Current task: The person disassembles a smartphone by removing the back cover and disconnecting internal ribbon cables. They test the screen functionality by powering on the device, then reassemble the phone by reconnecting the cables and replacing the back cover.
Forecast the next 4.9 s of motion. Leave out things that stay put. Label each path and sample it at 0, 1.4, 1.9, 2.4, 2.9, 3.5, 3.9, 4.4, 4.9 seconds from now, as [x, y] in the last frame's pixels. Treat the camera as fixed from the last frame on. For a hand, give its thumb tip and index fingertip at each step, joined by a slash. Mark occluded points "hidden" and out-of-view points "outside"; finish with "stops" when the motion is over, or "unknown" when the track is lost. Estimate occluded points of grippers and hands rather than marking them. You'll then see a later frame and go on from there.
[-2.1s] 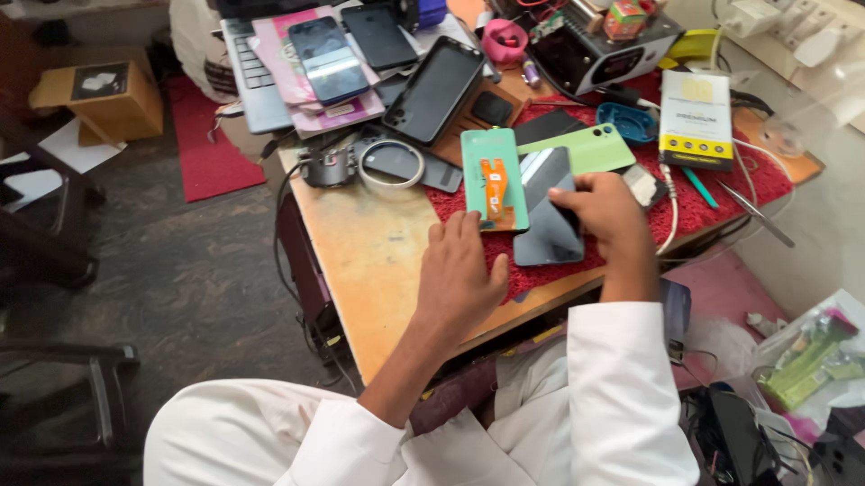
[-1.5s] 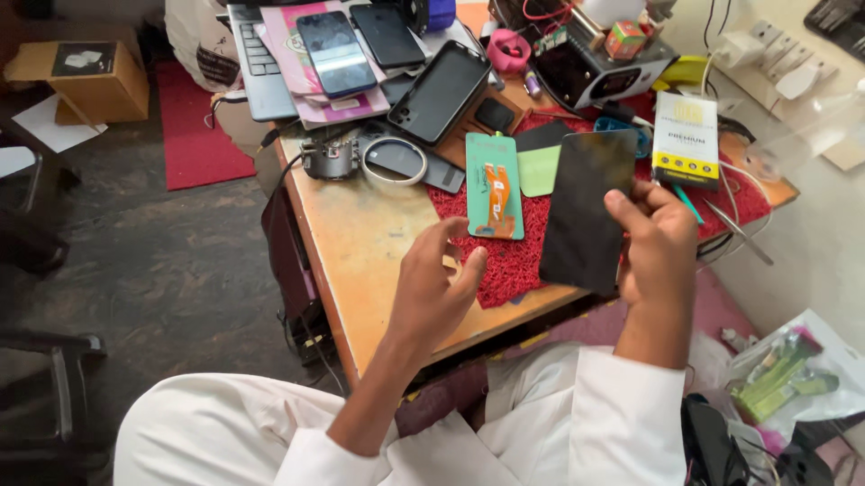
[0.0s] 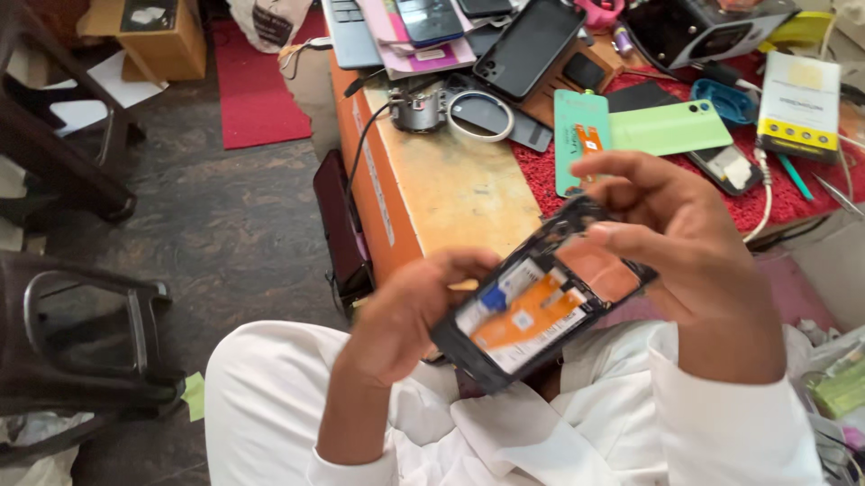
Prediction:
black smartphone without back cover: [543, 294] [593, 351] [581, 347] [594, 347] [613, 363] [620, 373] [642, 395] [639, 403] [646, 408]
left hand: [427, 258]/[493, 258] [577, 360]/[565, 331] [565, 347]/[548, 312] [572, 364]/[554, 343] [585, 378]/[567, 360] [591, 386]/[577, 357] [596, 427]/[591, 379] [576, 441]/[598, 390] [597, 414]/[591, 371]
right hand: [599, 235]/[579, 174] [600, 373]/[571, 351] [583, 371]/[574, 359] [590, 360]/[573, 337] [604, 364]/[588, 343] [613, 366]/[593, 352] [650, 375]/[610, 342] [642, 393]/[606, 357] [665, 419]/[611, 371]

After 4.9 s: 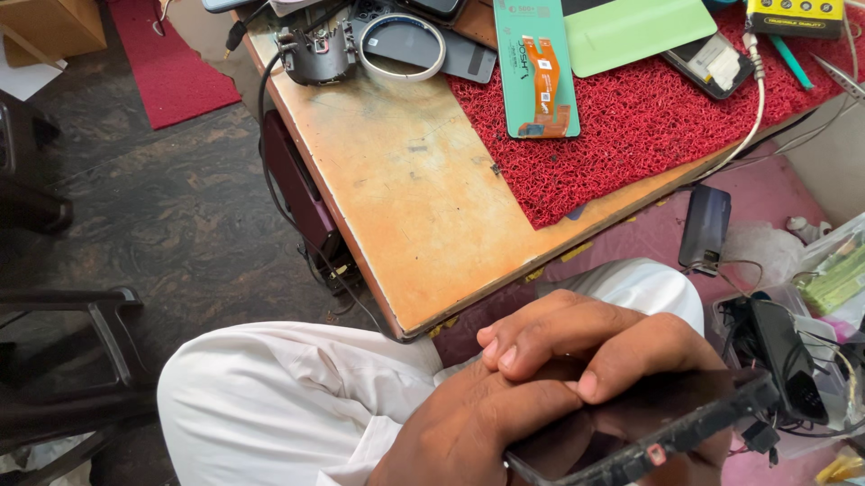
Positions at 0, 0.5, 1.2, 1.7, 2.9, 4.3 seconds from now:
black smartphone without back cover: [642, 432] [650, 442] [639, 435] [584, 353] [517, 208] [532, 284]
left hand: [582, 430]/[566, 391] [592, 439]/[584, 394] [591, 427]/[593, 386] [505, 300]/[480, 259] [489, 245]/[471, 204] [506, 300]/[477, 275]
right hand: [667, 456]/[593, 382] [606, 448]/[597, 389] [649, 459]/[596, 386] [521, 282]/[505, 253] [521, 236]/[490, 203] [541, 277]/[500, 261]

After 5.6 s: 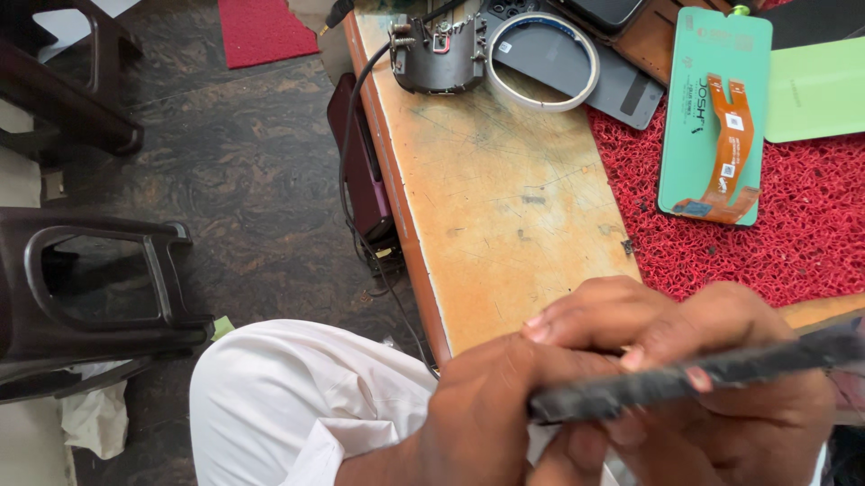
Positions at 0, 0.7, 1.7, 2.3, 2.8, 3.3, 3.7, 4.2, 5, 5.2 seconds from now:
black smartphone without back cover: [683, 385] [615, 355] [444, 402] [367, 481] outside outside outside outside [415, 460] [432, 362]
left hand: [604, 421]/[596, 383] [582, 373]/[582, 316] [321, 260]/[452, 295] [193, 291]/[422, 412] outside/[304, 163] outside/[382, 188] unknown
right hand: [626, 398]/[642, 356] [662, 379]/[620, 325] outside/[529, 300] outside/[498, 378] unknown

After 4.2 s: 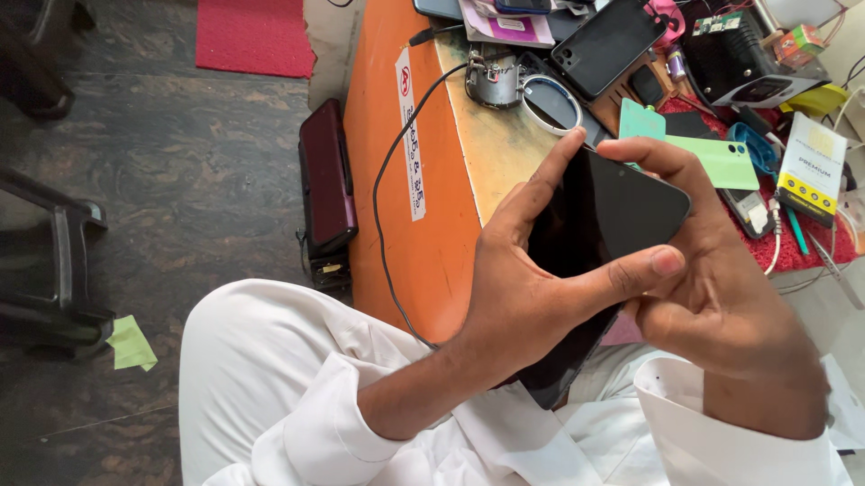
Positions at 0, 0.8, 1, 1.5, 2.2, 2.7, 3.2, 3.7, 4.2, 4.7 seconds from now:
black smartphone without back cover: [595, 263] [575, 253] [549, 236] [588, 229] [582, 236] [595, 221] [576, 227] [589, 215] [599, 235] [593, 249]
left hand: [677, 260]/[586, 138] [638, 215]/[559, 122] [594, 182]/[509, 118] [582, 229]/[573, 134] [588, 226]/[571, 197] [576, 186]/[589, 187] [512, 165]/[614, 186] [527, 139]/[635, 178] [521, 155]/[637, 202] [524, 160]/[631, 209]
right hand: [646, 306]/[619, 154] [598, 336]/[594, 210] [514, 353]/[549, 248] [637, 251]/[573, 225] [623, 272]/[571, 238] [579, 311]/[571, 238] [644, 256]/[580, 227] [589, 424]/[610, 312] [655, 390]/[655, 263] [638, 298]/[714, 199]

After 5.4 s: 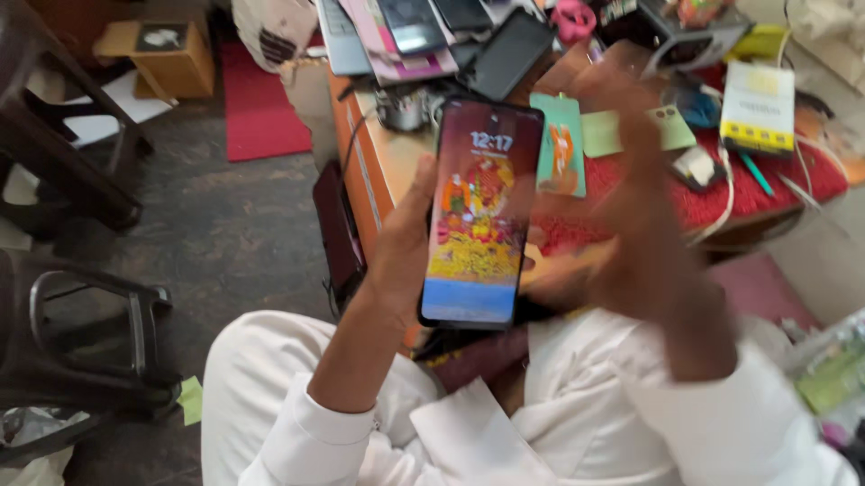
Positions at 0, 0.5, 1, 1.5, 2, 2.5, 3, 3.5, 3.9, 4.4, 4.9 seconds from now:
black smartphone without back cover: [481, 213] [460, 174] [448, 187] [455, 196] [443, 196] [455, 195] [472, 206] [438, 235] [432, 227] [428, 222] [405, 197]
left hand: [420, 159]/[503, 175] [396, 132]/[493, 135] [380, 158]/[480, 141] [388, 162]/[490, 168] [379, 169]/[471, 173] [411, 170]/[461, 153] [454, 208]/[481, 212] [470, 237]/[459, 218] [463, 230]/[450, 205] [474, 226]/[442, 186] [458, 195]/[416, 172]
right hand: [501, 271]/[498, 197] [555, 139]/[538, 115] [555, 133]/[494, 144] [495, 204]/[493, 129] [471, 241]/[486, 142] [465, 258]/[465, 163] [511, 159]/[507, 113] [496, 232]/[491, 212] [529, 236]/[506, 207] [522, 220]/[485, 199] [506, 210]/[496, 190]

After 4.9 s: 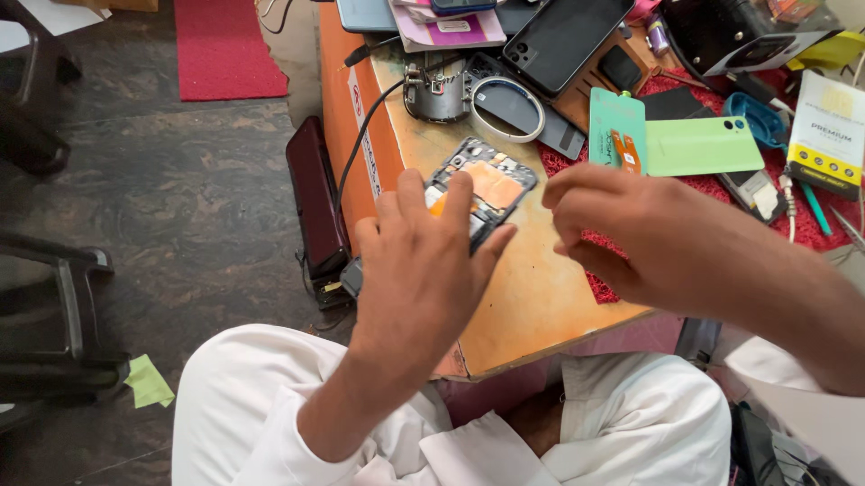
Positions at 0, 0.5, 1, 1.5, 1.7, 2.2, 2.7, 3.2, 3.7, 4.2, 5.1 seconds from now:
black smartphone without back cover: [443, 223] [463, 223] [466, 223] [473, 213] [488, 205] [492, 198] [493, 198] [483, 198] [489, 200] [486, 203] [480, 188]
small SIM card tray: hidden hidden hidden hidden hidden hidden hidden hidden hidden [554, 221] [547, 200]
left hand: [510, 230]/[460, 193] [525, 238]/[483, 183] [517, 243]/[485, 190] [525, 234]/[490, 180] [536, 233]/[508, 179] [528, 232]/[519, 183] [529, 232]/[515, 181] [535, 225]/[512, 181] [536, 234]/[523, 189] [535, 236]/[517, 187] [526, 218]/[502, 175]
right hand: [569, 256]/[564, 234] [538, 222]/[569, 187] [530, 223]/[573, 170] [548, 210]/[575, 176] [564, 211]/[560, 217] [570, 207]/[570, 224] [567, 207]/[564, 226] [567, 203]/[578, 184] [573, 199]/[572, 185] [569, 202]/[566, 194] [563, 203]/[556, 188]

